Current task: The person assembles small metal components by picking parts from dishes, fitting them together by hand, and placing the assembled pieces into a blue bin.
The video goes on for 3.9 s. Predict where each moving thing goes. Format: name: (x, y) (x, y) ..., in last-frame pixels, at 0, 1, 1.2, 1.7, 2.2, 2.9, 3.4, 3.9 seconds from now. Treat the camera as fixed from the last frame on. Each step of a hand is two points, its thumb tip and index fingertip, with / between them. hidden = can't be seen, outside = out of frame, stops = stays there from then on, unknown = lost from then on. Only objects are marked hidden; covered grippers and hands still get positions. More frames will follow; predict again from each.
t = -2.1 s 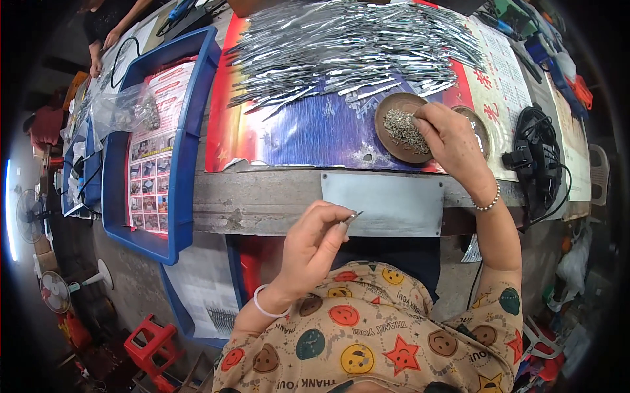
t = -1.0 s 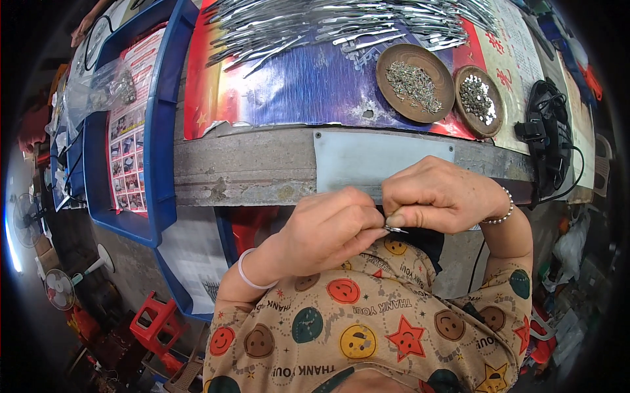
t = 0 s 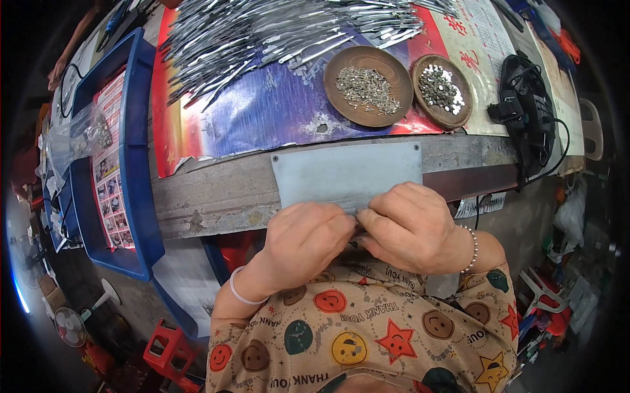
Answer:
thin metal strip: (356, 230) (352, 214) (349, 210) (359, 192) (364, 201) (352, 218) (361, 233) (350, 231)
left hand: (344, 230)/(350, 216) (340, 218)/(348, 204) (338, 215)/(345, 204) (346, 206)/(360, 189) (353, 219)/(365, 193) (347, 237)/(348, 221) (351, 247)/(356, 230) (342, 248)/(341, 236)
right hand: (372, 227)/(373, 216) (447, 125)/(453, 110) (448, 128)/(453, 115) (400, 203)/(407, 195) (362, 212)/(373, 204) (368, 211)/(373, 208) (372, 206)/(395, 191) (351, 219)/(390, 158)

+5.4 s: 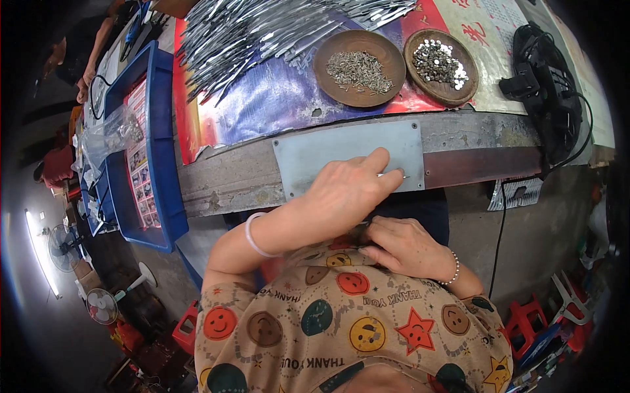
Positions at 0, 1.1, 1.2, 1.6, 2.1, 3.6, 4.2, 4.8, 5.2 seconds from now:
thin metal strip: (392, 176) (343, 206) (341, 203) (343, 206) (348, 206) (345, 212) (236, 289) (238, 290) hidden
left hand: (373, 195)/(388, 178) (339, 223)/(333, 195) (336, 225)/(330, 198) (336, 224)/(331, 198) (345, 223)/(340, 197) (338, 228)/(341, 204) (230, 288)/(230, 284) (235, 289)/(232, 285) (212, 294)/(212, 293)
right hand: (367, 249)/(373, 238) (328, 209)/(347, 202) (324, 211)/(345, 201) (341, 211)/(350, 204) (352, 208)/(354, 201) (343, 213)/(346, 208) (296, 241)/(303, 228) (305, 241)/(305, 230) (315, 244)/(313, 233)

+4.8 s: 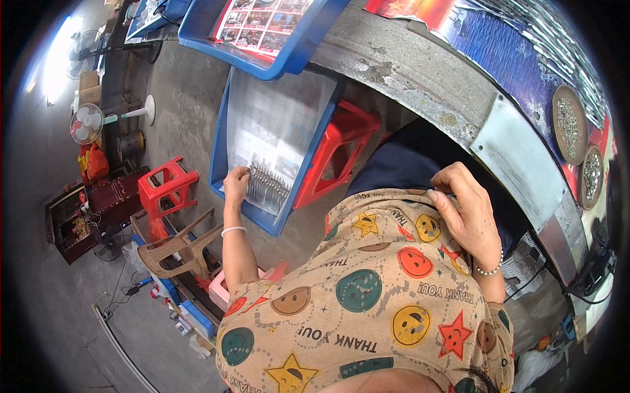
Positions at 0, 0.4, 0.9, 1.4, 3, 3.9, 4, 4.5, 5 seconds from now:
thin metal strip: hidden hidden hidden hidden hidden hidden outside (508, 30) (500, 162)
left hand: (247, 174)/(247, 169) (311, 187)/(311, 184) unknown
right hand: (434, 194)/(441, 185) (435, 203)/(440, 192) (454, 211)/(463, 203) (443, 222)/(454, 214) (439, 217)/(445, 206) (448, 205)/(455, 194) (446, 205)/(452, 193) (461, 231)/(464, 216) (574, 157)/(581, 146)

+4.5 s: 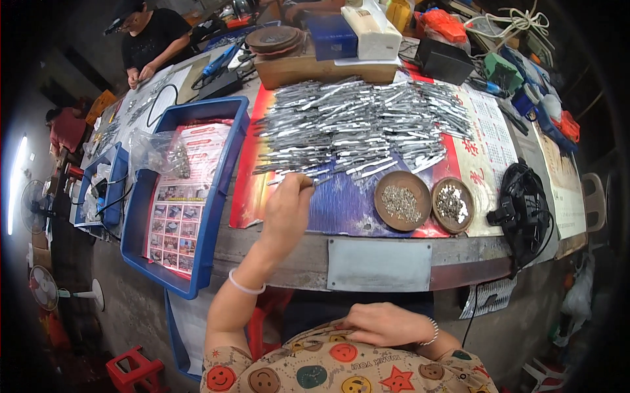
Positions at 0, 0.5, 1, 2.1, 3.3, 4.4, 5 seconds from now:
thin metal strip: (313, 184) (348, 281) (340, 271) hidden (379, 290) hidden (381, 297)
left hand: (311, 193)/(308, 187) (342, 294)/(343, 277) (338, 275)/(347, 265) outside (371, 294)/(370, 285) (363, 301)/(368, 290) (372, 301)/(377, 294)
right hand: (354, 335)/(352, 324) (414, 217)/(415, 203) (407, 200)/(409, 193) (417, 189)/(420, 185) (387, 271)/(385, 267) (379, 311)/(374, 298) (453, 228)/(456, 219)

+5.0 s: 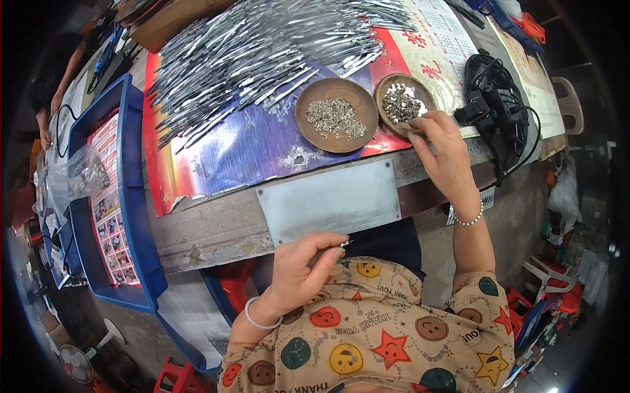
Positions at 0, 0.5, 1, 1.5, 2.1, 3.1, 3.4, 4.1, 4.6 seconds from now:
thin metal strip: (344, 244) (346, 238) (340, 224) (340, 230) (340, 230) (340, 238) (335, 234) (345, 236) (345, 250)
left hand: (334, 251)/(338, 241) (339, 245)/(342, 235) (334, 236)/(341, 218) (332, 241)/(339, 220) (333, 244)/(338, 221) (337, 250)/(337, 237) (334, 251)/(333, 238) (345, 254)/(344, 238) (345, 258)/(344, 247)
right hand: (415, 138)/(417, 126) (413, 144)/(416, 130) (372, 224)/(380, 216) (350, 239)/(353, 231) (346, 239)/(350, 232) (339, 241)/(346, 232) (335, 239)/(342, 234) (340, 241)/(348, 240) (351, 226)/(383, 183)

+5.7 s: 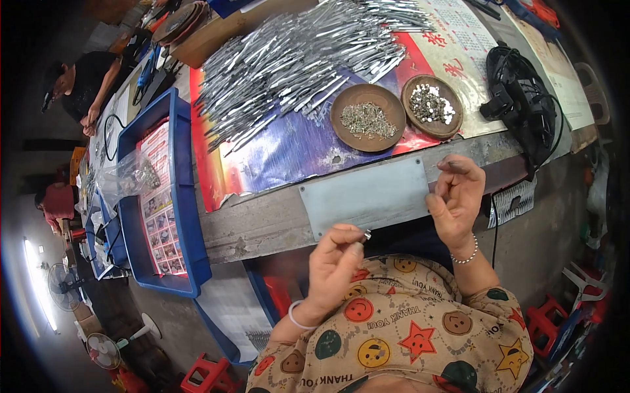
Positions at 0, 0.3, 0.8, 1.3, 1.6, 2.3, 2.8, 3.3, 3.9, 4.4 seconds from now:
thin metal strip: (365, 237) (374, 220) (396, 210) (370, 215) (395, 210) (373, 229) (367, 240) (360, 241) (355, 239) (354, 238)
left hand: (360, 249)/(360, 236) (364, 232)/(372, 219) (379, 223)/(400, 208) (352, 230)/(375, 213) (375, 224)/(400, 211) (366, 246)/(367, 220) (363, 260)/(356, 240) (360, 262)/(352, 242) (355, 253)/(348, 235) (351, 255)/(344, 236)
right hand: (425, 200)/(455, 160) (442, 184)/(459, 162) (439, 186)/(444, 180) (435, 185)/(441, 181) (435, 190)/(441, 185) (374, 236)/(380, 227) (357, 247)/(369, 240) (360, 239)/(361, 240) (358, 233)/(364, 222) (356, 244)/(360, 237)

